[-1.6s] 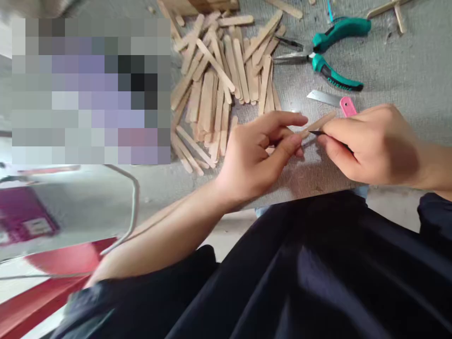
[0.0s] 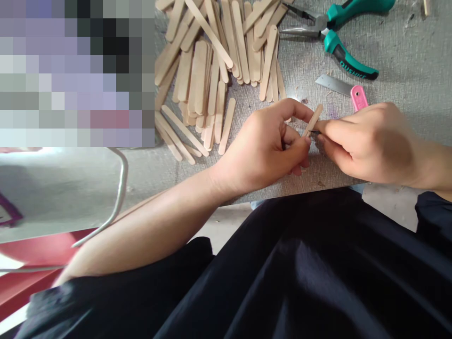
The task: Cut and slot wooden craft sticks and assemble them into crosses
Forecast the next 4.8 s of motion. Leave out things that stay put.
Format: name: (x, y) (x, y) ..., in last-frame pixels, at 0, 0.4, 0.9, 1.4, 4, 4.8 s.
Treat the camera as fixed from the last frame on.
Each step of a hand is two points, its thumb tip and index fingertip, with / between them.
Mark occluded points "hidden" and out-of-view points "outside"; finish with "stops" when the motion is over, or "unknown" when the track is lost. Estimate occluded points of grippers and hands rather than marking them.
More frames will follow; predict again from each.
blue utility knife: (316, 135) (318, 134) (318, 138) (366, 164) (339, 131) (375, 166)
slotted wooden craft stick: (309, 129) (311, 129) (310, 138) (313, 139) (314, 116) (316, 115)
left hand: (307, 142)/(314, 128) (307, 143)/(315, 126) (305, 154)/(319, 137) (304, 151)/(321, 142) (306, 137)/(317, 116) (310, 130)/(321, 111)
right hand: (323, 138)/(328, 145) (325, 137)/(329, 145) (330, 146)/(330, 149) (331, 146)/(335, 155) (326, 128)/(336, 142) (314, 131)/(330, 144)

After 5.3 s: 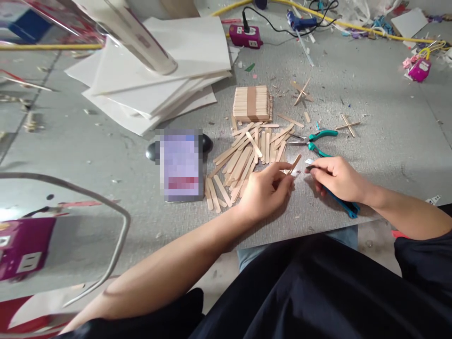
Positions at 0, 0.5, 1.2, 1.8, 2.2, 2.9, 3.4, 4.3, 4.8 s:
blue utility knife: (336, 195) (326, 172) (313, 172) (313, 172) (316, 173) (318, 174) (320, 175) (317, 176) (318, 178)
slotted wooden craft stick: (292, 169) (289, 170) (290, 183) (293, 174) (291, 170) (285, 166) (284, 169) stops
left hand: (290, 177)/(291, 171) (290, 174)/(286, 181) (296, 188)/(292, 186) (292, 178)/(288, 173) (287, 175)/(288, 180) (283, 172)/(283, 178) (279, 175)/(282, 179) stops
right hand: (308, 172)/(313, 182) (317, 157)/(318, 136) (307, 176)/(306, 182) (310, 173)/(309, 177) (308, 175)/(312, 161) unknown

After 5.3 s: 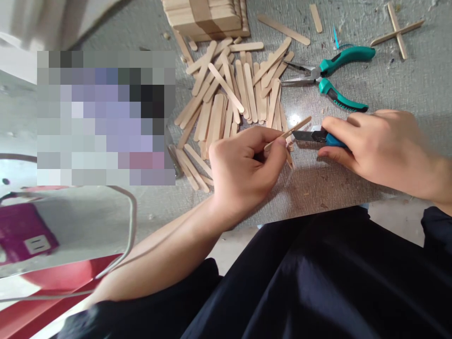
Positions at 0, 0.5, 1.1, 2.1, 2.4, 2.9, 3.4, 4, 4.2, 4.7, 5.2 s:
blue utility knife: (333, 139) (333, 140) (337, 139) (347, 137) (344, 153) (343, 158) (360, 173) (393, 101) stops
slotted wooden craft stick: (287, 134) (287, 134) (285, 130) (291, 133) (297, 135) (296, 137) (295, 135) (319, 181) (318, 176) (315, 171) (317, 175)
slotted wooden craft stick: (397, 32) (397, 32) (397, 32) (397, 32) (397, 32) (397, 32) (397, 32) (397, 32) (396, 32) (403, 29) (306, 146)
slotted wooden craft stick: (398, 33) (398, 33) (398, 33) (398, 33) (398, 33) (398, 33) (398, 33) (398, 33) (400, 39) (408, 26) (304, 173)
left hand: (281, 142)/(286, 150) (282, 142)/(284, 151) (275, 135)/(279, 144) (279, 140)/(287, 150) (285, 146)/(288, 155) (287, 148)/(286, 155) (285, 147)/(284, 152) (314, 177)/(306, 178) (314, 175)/(305, 175) (313, 170)/(304, 169) (311, 157)/(305, 175)
right hand: (320, 151)/(331, 133) (320, 151)/(327, 125) (323, 146)/(336, 142) (332, 141)/(334, 144) (323, 142)/(342, 164) (319, 147)/(333, 169) (316, 150)/(333, 173) (381, 63)/(385, 69) (397, 50)/(401, 38) (409, 29)/(404, 40) (319, 156)/(315, 158)

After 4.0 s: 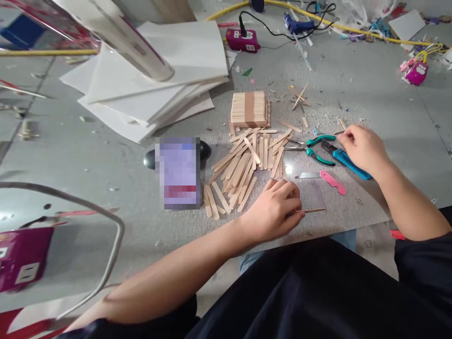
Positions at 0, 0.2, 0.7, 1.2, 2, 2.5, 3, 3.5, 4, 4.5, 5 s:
slotted wooden craft stick: (305, 211) (304, 208) (302, 203) stops
slotted wooden craft stick: (343, 125) (346, 127) (349, 126) (295, 183) (286, 170) (285, 172) (283, 172) (282, 177) (281, 179) (289, 184) (293, 188)
slotted wooden craft stick: (339, 133) (346, 132) (348, 128) (292, 190) (306, 178) (304, 183) (303, 182) (298, 182) (297, 180) (292, 186) (289, 191)
left hand: (302, 210)/(296, 212) (302, 209)/(295, 210) (301, 204)/(295, 204) (299, 192)/(295, 206) (285, 181)/(284, 186) (288, 183)/(282, 184) (289, 176)/(280, 180) (291, 186)/(282, 187) (290, 187)/(283, 188) (298, 192)/(290, 195) (301, 194)/(296, 200)
right hand: (340, 140)/(344, 142) (350, 133)/(351, 128) (353, 125)/(352, 130) (304, 191)/(301, 192) (318, 186)/(318, 191) (315, 183)/(320, 185) (316, 178)/(318, 180) (312, 175)/(317, 180) (315, 173)/(318, 178) (308, 185)/(311, 185) (303, 193)/(307, 192)

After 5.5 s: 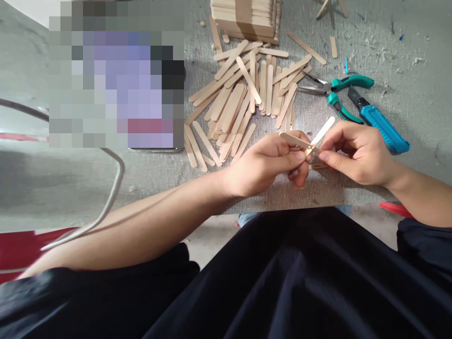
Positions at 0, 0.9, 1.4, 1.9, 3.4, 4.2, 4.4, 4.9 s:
slotted wooden craft stick: (313, 144) (314, 145) (314, 143) (312, 144) (323, 171) (316, 170) (316, 167) (318, 161)
slotted wooden craft stick: (309, 147) (311, 147) (311, 145) (311, 146) (312, 179) (308, 176) (307, 173) (308, 166)
left hand: (318, 157)/(306, 166) (321, 160)/(309, 170) (322, 158)/(310, 169) (320, 157)/(308, 172) (316, 183)/(316, 186) (325, 180)/(309, 186) (327, 177)/(309, 183) (313, 169)/(316, 176)
right hand: (316, 157)/(325, 157) (317, 160)/(328, 160) (317, 158)/(332, 155) (319, 159)/(329, 163) (326, 171)/(329, 165) (333, 167)/(336, 174) (333, 165)/(336, 174) (322, 161)/(327, 160)

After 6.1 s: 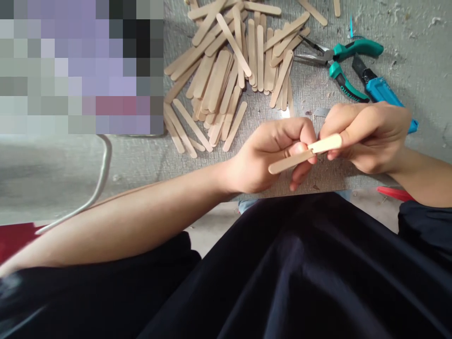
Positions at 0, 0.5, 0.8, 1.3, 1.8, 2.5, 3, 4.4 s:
slotted wooden craft stick: hidden (310, 152) (315, 155) (331, 121) (328, 130) (321, 129) (318, 129) (301, 108)
slotted wooden craft stick: (316, 147) (263, 65) (249, 54) (299, 109) (303, 117) (319, 117) (319, 121) (305, 98)
slotted wooden craft stick: (305, 156) (317, 128) (321, 129) (336, 98) (333, 103) (331, 105) (332, 100) (336, 120)
left hand: (321, 148)/(303, 161) (267, 70)/(268, 94) (263, 68)/(261, 92) (306, 127)/(301, 140) (316, 131)/(299, 147) (331, 144)/(309, 134) (326, 148)/(316, 134) (312, 129)/(296, 102)
right hand: (331, 150)/(338, 156) (327, 147)/(327, 147) (333, 143)/(329, 150) (337, 123)/(345, 128) (337, 127)/(341, 135) (326, 131)/(329, 134) (327, 129)/(328, 135) (346, 127)/(335, 131)

